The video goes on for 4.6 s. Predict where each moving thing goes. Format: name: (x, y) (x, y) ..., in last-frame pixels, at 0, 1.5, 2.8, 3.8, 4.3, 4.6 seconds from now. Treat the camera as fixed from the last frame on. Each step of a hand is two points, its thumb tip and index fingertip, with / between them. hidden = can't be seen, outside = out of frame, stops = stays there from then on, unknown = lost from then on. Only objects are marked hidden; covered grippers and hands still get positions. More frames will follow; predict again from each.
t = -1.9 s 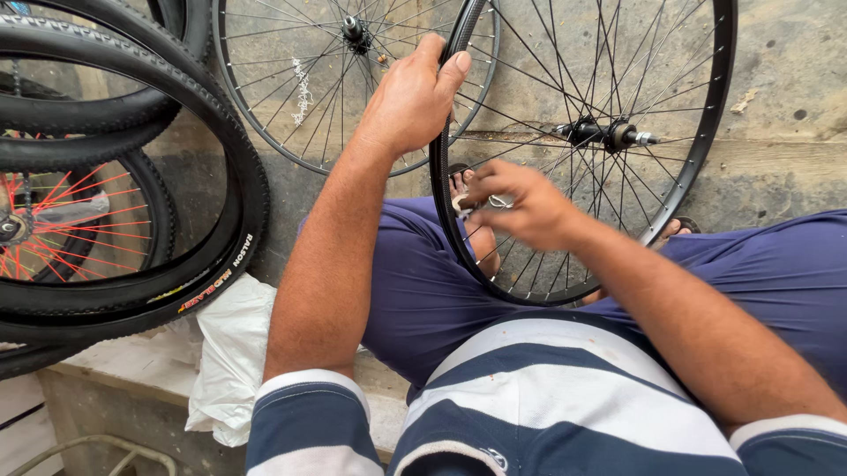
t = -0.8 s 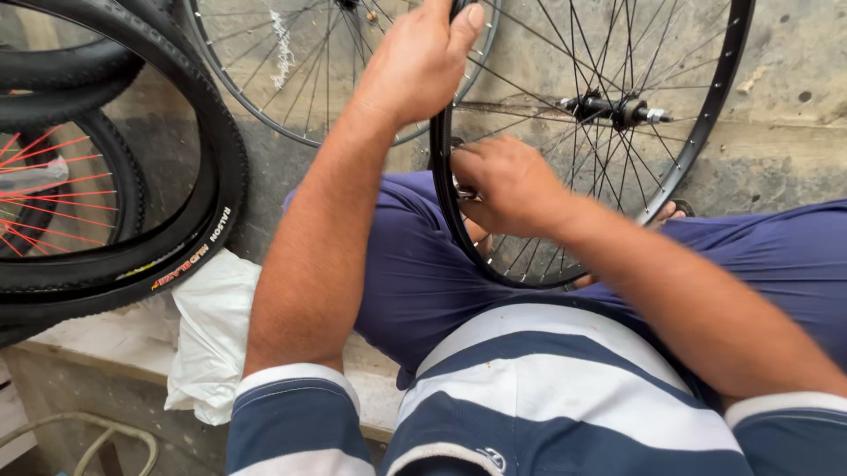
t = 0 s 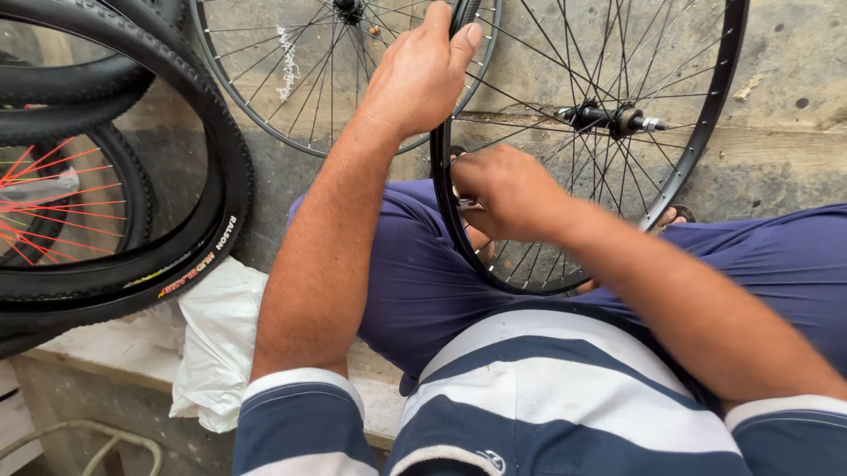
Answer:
small round silver spoke wrench: (464, 200) (464, 212) (461, 187) (463, 182) (459, 207) (504, 184)
left hand: (473, 29)/(445, 22) (470, 10)/(445, 1) (465, 40)/(433, 57) (469, 38)/(436, 48) (468, 11)/(447, 6) (462, 34)/(442, 12)
right hand: (471, 212)/(477, 191) (476, 217)/(463, 209) (465, 198)/(470, 167) (460, 208)/(453, 177) (467, 225)/(470, 210) (510, 206)/(511, 190)

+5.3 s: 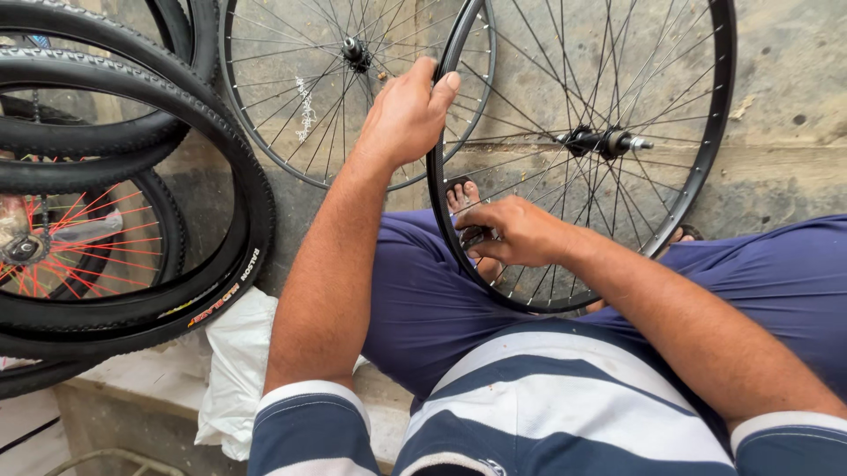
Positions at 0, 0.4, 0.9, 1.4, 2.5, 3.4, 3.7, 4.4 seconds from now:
small round silver spoke wrench: (474, 235) (469, 237) (486, 183) (463, 197) (466, 198) (486, 226) (461, 199) (462, 202)
left hand: (454, 77)/(434, 79) (457, 66)/(431, 94) (456, 80)/(431, 88) (460, 81)/(435, 88) (468, 75)/(439, 84) (459, 110)/(439, 119) (457, 75)/(432, 126) (459, 74)/(430, 126)
right hand: (467, 257)/(453, 230) (472, 259)/(472, 245) (490, 204)/(488, 187) (463, 208)/(469, 180) (462, 193)/(469, 172) (496, 244)/(488, 224) (463, 202)/(459, 188) (465, 211)/(470, 183)

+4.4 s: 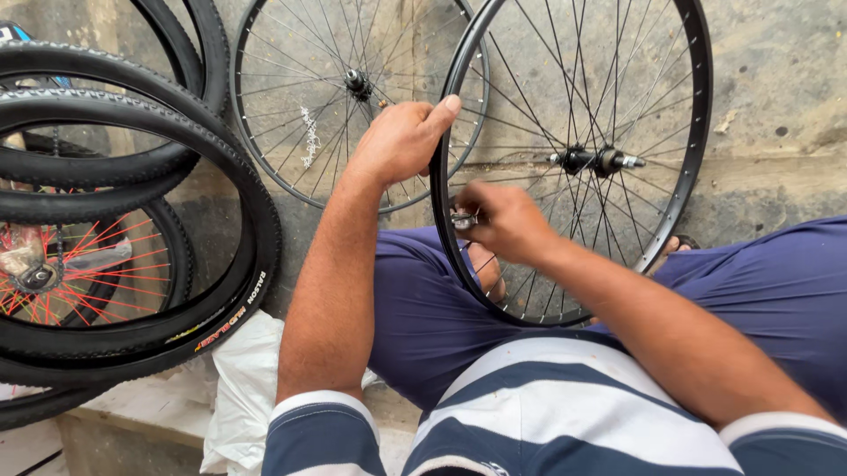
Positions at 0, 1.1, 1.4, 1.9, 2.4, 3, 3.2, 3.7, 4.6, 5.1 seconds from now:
black-rimmed spoked bicycle wheel: (590, 161) (590, 160) (588, 160) (588, 160) (585, 158) (727, 81) (712, 26) (610, 43) (552, 156) (545, 152)
small round silver spoke wrench: (463, 219) (462, 221) (459, 216) (458, 221) (491, 200) outside outside (701, 48) (446, 234) (442, 254)
left hand: (456, 99)/(430, 149) (455, 97)/(426, 144) (450, 100)/(426, 146) (448, 101)/(424, 145) (457, 109)/(427, 139) (640, 48)/(718, 19) outside (563, 51)/outside (436, 185)/(413, 172) (405, 74)/(383, 85)
right hand: (466, 229)/(470, 201) (462, 226)/(463, 201) (462, 236)/(449, 204) (461, 227)/(457, 209) (491, 223)/(498, 208) outside outside (692, 68)/(704, 48) (448, 237)/(441, 229) (447, 266)/(424, 231)

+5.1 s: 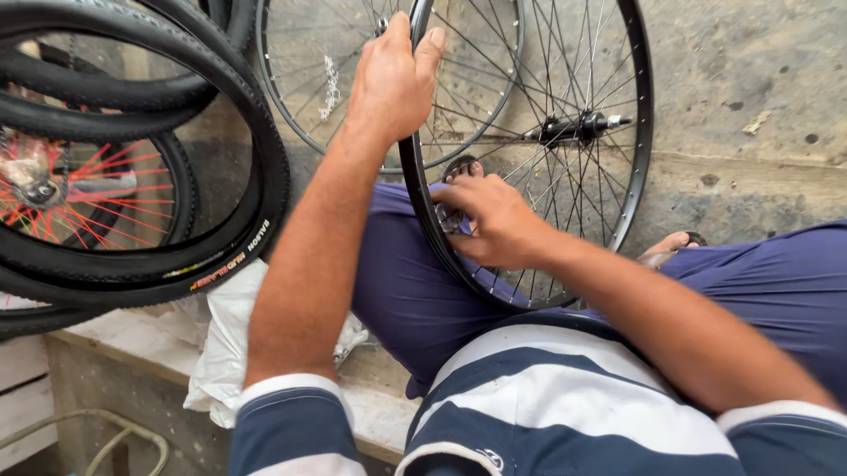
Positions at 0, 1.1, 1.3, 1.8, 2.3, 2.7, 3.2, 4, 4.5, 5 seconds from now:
black-rimmed spoked bicycle wheel: (569, 128) (582, 131) (602, 135) (588, 134) (592, 134) (587, 134) (584, 132) (586, 133) stops
small round silver spoke wrench: (450, 219) (446, 225) (447, 225) (458, 211) (464, 214) (456, 214) (470, 199) (455, 213) stops
left hand: (439, 27)/(414, 38) (449, 42)/(425, 36) (468, 39)/(446, 21) (459, 38)/(433, 37) (467, 44)/(440, 33) (460, 40)/(431, 34) (449, 48)/(426, 41) (450, 31)/(428, 49) (457, 28)/(436, 36) (460, 25)/(440, 24)
right hand: (454, 232)/(436, 194) (451, 239)/(448, 210) (453, 234)/(446, 207) (469, 241)/(467, 215) (468, 238)/(459, 204) (463, 239)/(464, 218) (483, 218)/(477, 203) (468, 237)/(464, 212) (470, 239)/(455, 208) (470, 236)/(466, 216)

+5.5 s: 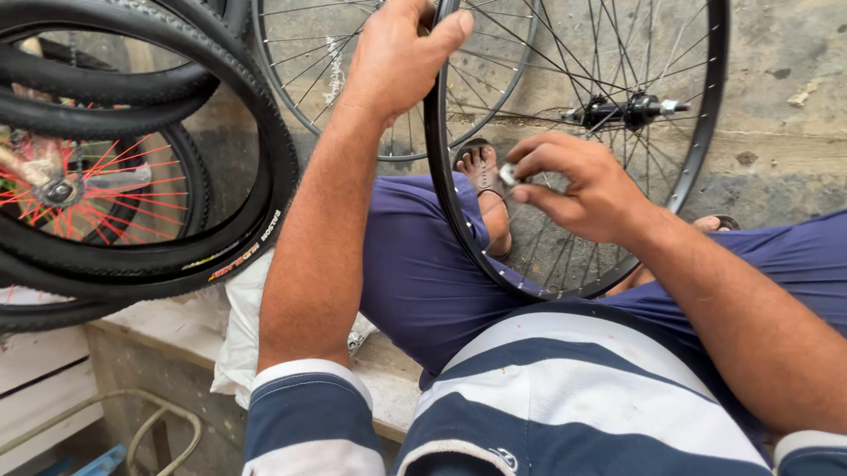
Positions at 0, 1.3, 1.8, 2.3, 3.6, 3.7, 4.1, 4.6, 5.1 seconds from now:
small round silver spoke wrench: (510, 175) (482, 203) (482, 203) (487, 208) (485, 217) (486, 220) (484, 214) (481, 207) (505, 194)
left hand: (467, 21)/(444, 29) (475, 65)/(443, 75) (474, 65)/(440, 78) (481, 65)/(443, 65) (482, 72)/(443, 75) (481, 73)/(444, 76) (478, 73)/(440, 78) (476, 71)/(443, 61) (477, 70)/(440, 78)
right hand: (514, 196)/(519, 178) (490, 213)/(480, 190) (484, 225)/(474, 196) (491, 221)/(490, 191) (494, 225)/(489, 198) (493, 221)/(481, 191) (484, 221)/(486, 205) (479, 233)/(465, 208) (509, 217)/(503, 190)

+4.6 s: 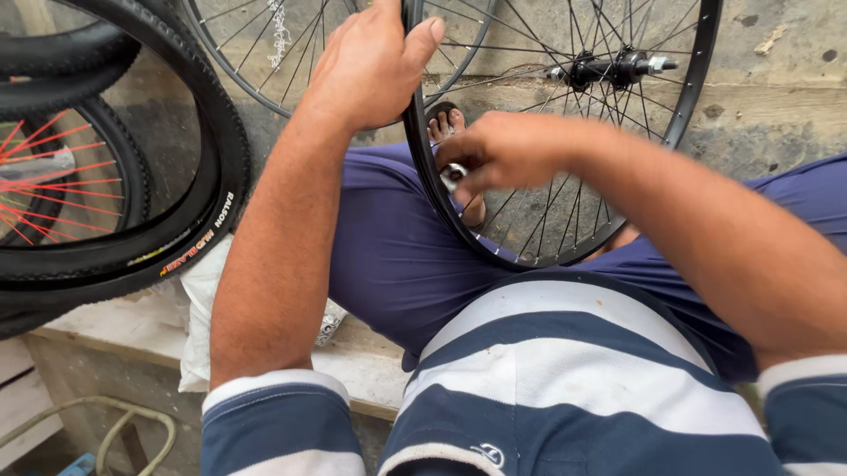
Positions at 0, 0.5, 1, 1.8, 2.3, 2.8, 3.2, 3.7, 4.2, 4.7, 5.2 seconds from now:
small round silver spoke wrench: (453, 176) (477, 161) (453, 169) (462, 177) (507, 168) (489, 140) (463, 157) stops
left hand: (439, 24)/(401, 13) (440, 23)/(399, 33) (441, 22)/(401, 35) (448, 14)/(411, 38) (446, 1)/outside (444, 22)/(411, 2) (445, 31)/(412, 15) outside/(414, 23) outside/(414, 20) (454, 2)/(417, 21) outside/(423, 4)
right hand: (453, 203)/(436, 178) (483, 185)/(475, 156) (468, 187)/(441, 153) (464, 205)/(446, 169) (506, 191)/(505, 154) (491, 165)/(493, 144) (462, 172)/(458, 150) (471, 168)/(464, 129) (459, 184)/(454, 152) (479, 186)/(460, 144) (477, 188)/(477, 155)

